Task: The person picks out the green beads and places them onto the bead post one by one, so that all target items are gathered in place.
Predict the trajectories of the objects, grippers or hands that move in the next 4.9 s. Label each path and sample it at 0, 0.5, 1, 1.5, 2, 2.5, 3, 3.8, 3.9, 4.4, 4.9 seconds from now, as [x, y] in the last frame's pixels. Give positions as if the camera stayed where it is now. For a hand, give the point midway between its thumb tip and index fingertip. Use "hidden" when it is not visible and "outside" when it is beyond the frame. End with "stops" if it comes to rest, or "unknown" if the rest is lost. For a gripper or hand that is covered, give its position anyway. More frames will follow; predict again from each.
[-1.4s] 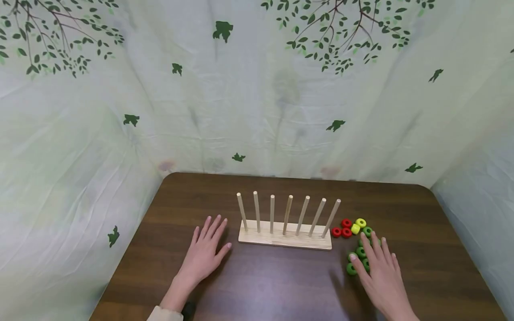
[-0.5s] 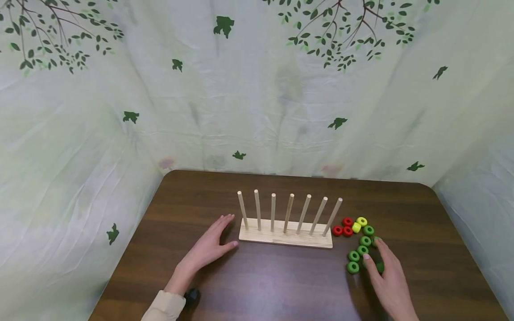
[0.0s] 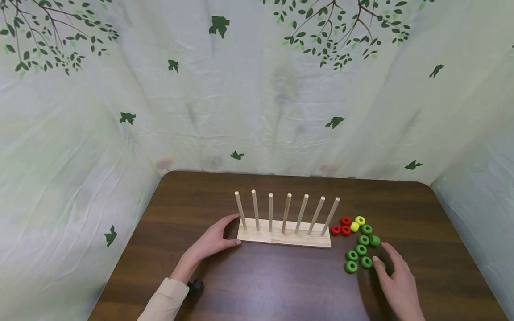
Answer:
green wooden bead: [382, 266] [382, 266] [381, 266] [382, 267] [382, 265] [380, 255] [373, 245] [369, 222] [369, 217] [366, 204] [353, 194]
right hand: [369, 249] [370, 254] [368, 259] [367, 261] [368, 261] [368, 251] [363, 243] [360, 222] [360, 218] [358, 206] [346, 196]

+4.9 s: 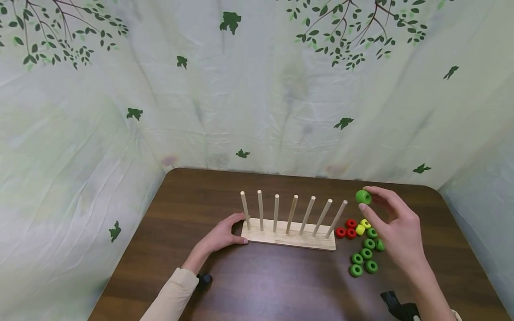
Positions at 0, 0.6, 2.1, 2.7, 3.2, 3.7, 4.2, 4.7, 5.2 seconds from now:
green wooden bead: [363, 197] [339, 187] [279, 180] [255, 182] [242, 186] [240, 191] [242, 195] [242, 196] [248, 227]
right hand: [355, 199] [329, 191] [270, 183] [244, 185] [232, 189] [230, 194] [232, 198] [233, 196] [235, 193]

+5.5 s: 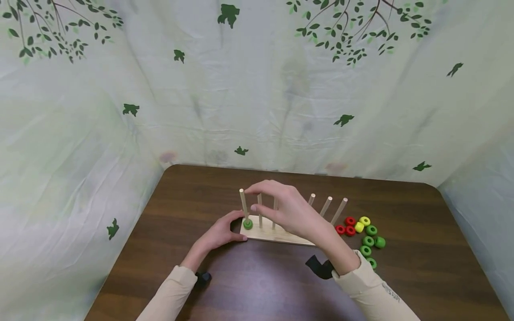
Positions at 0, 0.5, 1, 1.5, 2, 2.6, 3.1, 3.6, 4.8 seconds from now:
green wooden bead: [371, 263] [371, 263] [371, 263] [371, 263] [371, 263] [371, 263] [369, 263] [368, 263] [357, 237]
right hand: [242, 202] [254, 222] [275, 239] [302, 255] [329, 260] [360, 260] [360, 261] [359, 260] [348, 238]

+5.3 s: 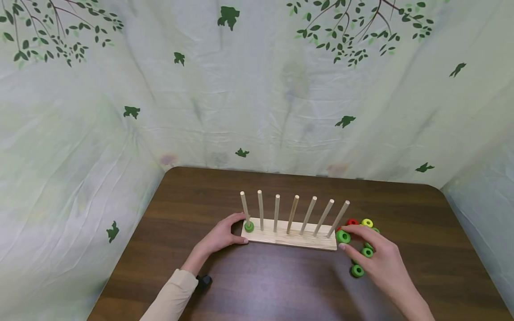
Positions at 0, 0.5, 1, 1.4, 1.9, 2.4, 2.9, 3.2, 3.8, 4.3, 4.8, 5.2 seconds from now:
green wooden bead: [343, 237] [323, 230] [303, 221] [290, 210] [271, 198] [253, 192] [244, 189] [241, 191] [243, 194] [249, 224] stops
right hand: [333, 238] [314, 233] [295, 225] [282, 214] [262, 201] [245, 195] [235, 191] [233, 193] [234, 195] [237, 194] [245, 221] [266, 237]

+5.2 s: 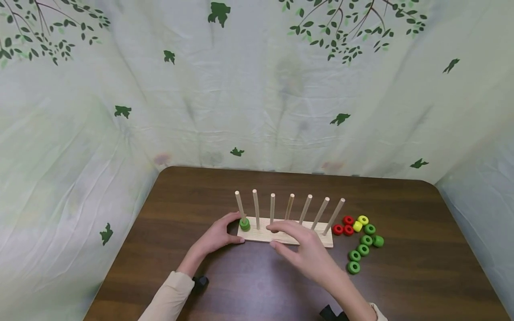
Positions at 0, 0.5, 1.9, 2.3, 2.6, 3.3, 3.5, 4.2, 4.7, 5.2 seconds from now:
green wooden bead: [353, 267] [353, 267] [353, 268] [353, 269] [353, 267] [341, 252] [335, 247] [309, 237] [287, 225] [266, 211]
right hand: [261, 237] [291, 251] [340, 265] [342, 268] [341, 265] [330, 253] [324, 249] [297, 241] [276, 230] [256, 215]

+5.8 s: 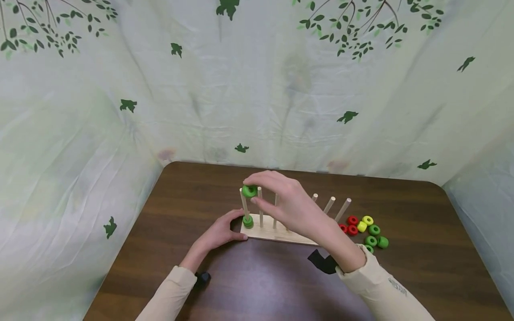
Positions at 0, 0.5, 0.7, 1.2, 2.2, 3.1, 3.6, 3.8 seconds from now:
green wooden bead: [250, 191] [242, 185] [241, 186] [242, 190] [247, 217] stops
right hand: [241, 193] [234, 189] [233, 189] [233, 192] [234, 191] [265, 237] [301, 249] [314, 250]

